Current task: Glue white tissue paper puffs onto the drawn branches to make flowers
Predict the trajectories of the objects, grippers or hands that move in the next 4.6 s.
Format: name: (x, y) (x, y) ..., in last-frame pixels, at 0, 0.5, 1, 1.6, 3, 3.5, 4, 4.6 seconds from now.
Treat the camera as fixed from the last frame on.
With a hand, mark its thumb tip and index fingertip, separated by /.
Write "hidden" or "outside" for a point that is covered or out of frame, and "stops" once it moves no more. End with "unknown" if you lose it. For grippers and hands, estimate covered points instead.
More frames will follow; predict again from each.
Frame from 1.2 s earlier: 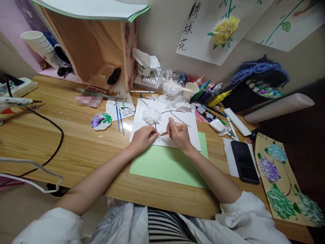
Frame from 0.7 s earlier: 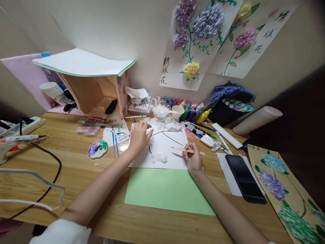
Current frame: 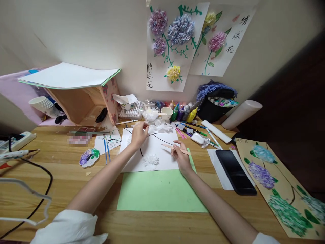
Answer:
wooden pencil: (175, 148) (176, 148) (173, 149) (172, 156) (160, 167) (164, 173) (158, 169) (154, 165)
white tissue paper piece: (149, 127) (148, 134) (146, 143) (150, 152) (146, 171) (145, 166) stops
left hand: (147, 127)/(148, 127) (150, 128)/(151, 127) (143, 141)/(144, 140) (150, 146)/(150, 147) (144, 168)/(144, 169) (146, 161)/(147, 162) stops
right hand: (174, 144)/(175, 143) (176, 144)/(176, 144) (171, 148)/(169, 147) (166, 155)/(163, 153) (159, 163)/(154, 170) (164, 169)/(159, 177) (157, 163)/(155, 173) (153, 159)/(153, 171)

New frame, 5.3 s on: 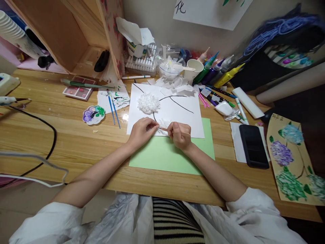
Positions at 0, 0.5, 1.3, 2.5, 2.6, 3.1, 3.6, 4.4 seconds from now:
wooden pencil: (172, 131) (171, 129) (174, 129) (199, 115) (201, 115) (199, 117) (175, 135) (179, 138)
white tissue paper piece: hidden hidden hidden hidden hidden (169, 81) (152, 132) (159, 133)
left hand: (158, 126)/(158, 127) (158, 127)/(159, 127) (158, 126)/(158, 127) (169, 87)/(171, 82) (171, 83)/(173, 83) (169, 77)/(165, 83) (152, 129)/(151, 130) (157, 128)/(157, 129)
right hand: (175, 123)/(170, 137) (167, 119)/(167, 134) (174, 121)/(170, 135) (199, 111)/(196, 111) (199, 111)/(197, 111) (199, 111)/(195, 111) (174, 133)/(168, 137) (178, 136)/(170, 138)

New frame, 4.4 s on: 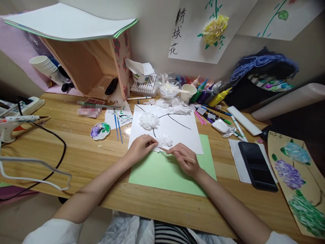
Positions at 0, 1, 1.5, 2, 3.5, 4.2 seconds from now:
wooden pencil: (177, 155) (170, 147) (165, 140) (165, 144) (192, 138) (196, 138)
white tissue paper piece: hidden hidden hidden hidden (170, 100) (173, 121)
left hand: (157, 144)/(157, 145) (156, 143)/(156, 144) (156, 143)/(156, 143) (156, 143)/(157, 143) (167, 107)/(170, 107) (169, 119)/(168, 121)
right hand: (176, 152)/(169, 154) (169, 143)/(166, 151) (162, 137)/(163, 145) (161, 141)/(163, 149) (201, 130)/(192, 137) (203, 130)/(194, 137)

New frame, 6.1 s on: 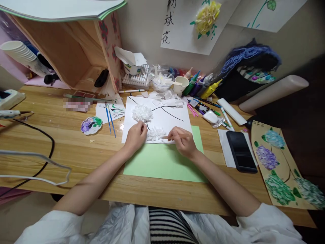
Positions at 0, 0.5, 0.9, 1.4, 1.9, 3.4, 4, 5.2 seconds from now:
wooden pencil: (173, 137) (171, 137) (168, 129) (190, 124) (188, 128) (171, 136) (170, 125) (165, 125)
white tissue paper piece: hidden hidden hidden hidden (158, 93) (159, 134) (157, 135) (155, 134)
left hand: (146, 126)/(145, 131) (146, 126)/(145, 132) (146, 126)/(146, 131) (147, 122)/(146, 127) (156, 96)/(157, 97) (149, 126)/(150, 129) (144, 124)/(144, 129) (144, 125)/(144, 129)
right hand: (172, 130)/(169, 140) (170, 132)/(167, 140) (166, 123)/(164, 133) (195, 115)/(186, 125) (194, 120)/(185, 128) (168, 135)/(165, 140) (169, 118)/(166, 129) (160, 120)/(161, 131)

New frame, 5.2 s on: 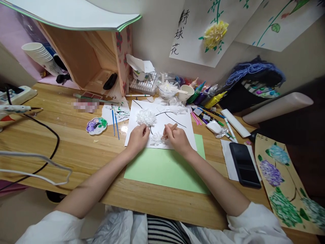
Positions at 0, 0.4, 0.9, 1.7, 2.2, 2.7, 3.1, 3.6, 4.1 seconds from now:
wooden pencil: (169, 131) (175, 137) (172, 135) (192, 136) (193, 137) (194, 139) (174, 147) (172, 141) (175, 138)
white tissue paper piece: hidden hidden hidden hidden hidden (164, 150) (163, 145) (161, 141) (161, 140)
left hand: (148, 129)/(148, 134) (148, 129)/(148, 133) (148, 129)/(148, 133) (159, 116)/(157, 117) (155, 107)/(154, 109) (163, 146)/(160, 146) (159, 143)/(157, 145) (148, 131)/(146, 137) (147, 132)/(146, 138)
right hand: (165, 126)/(165, 136) (173, 131)/(169, 140) (169, 130)/(167, 140) (198, 127)/(190, 134) (198, 128)/(190, 135) (200, 130)/(190, 139) (174, 145)/(169, 150) (170, 137)/(168, 144) (173, 131)/(168, 141)

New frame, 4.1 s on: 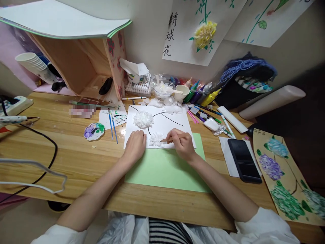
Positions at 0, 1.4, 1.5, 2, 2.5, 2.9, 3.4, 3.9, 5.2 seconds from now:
wooden pencil: (173, 138) (172, 150) (170, 151) (177, 152) (175, 147) (171, 145) (184, 139) (183, 138) (182, 134)
left hand: (145, 134)/(144, 140) (146, 135)/(145, 140) (146, 135)/(145, 140) (146, 135)/(145, 141) (146, 135)/(145, 141) (146, 135)/(145, 141) (153, 115)/(151, 117) (151, 102)/(151, 103) (168, 124)/(165, 123)
right hand: (170, 132)/(166, 142) (169, 147)/(165, 152) (167, 149)/(163, 153) (173, 149)/(166, 151) (172, 145)/(167, 148) (171, 144)/(165, 148) (190, 133)/(179, 139) (187, 132)/(177, 138) (171, 128)/(175, 128)

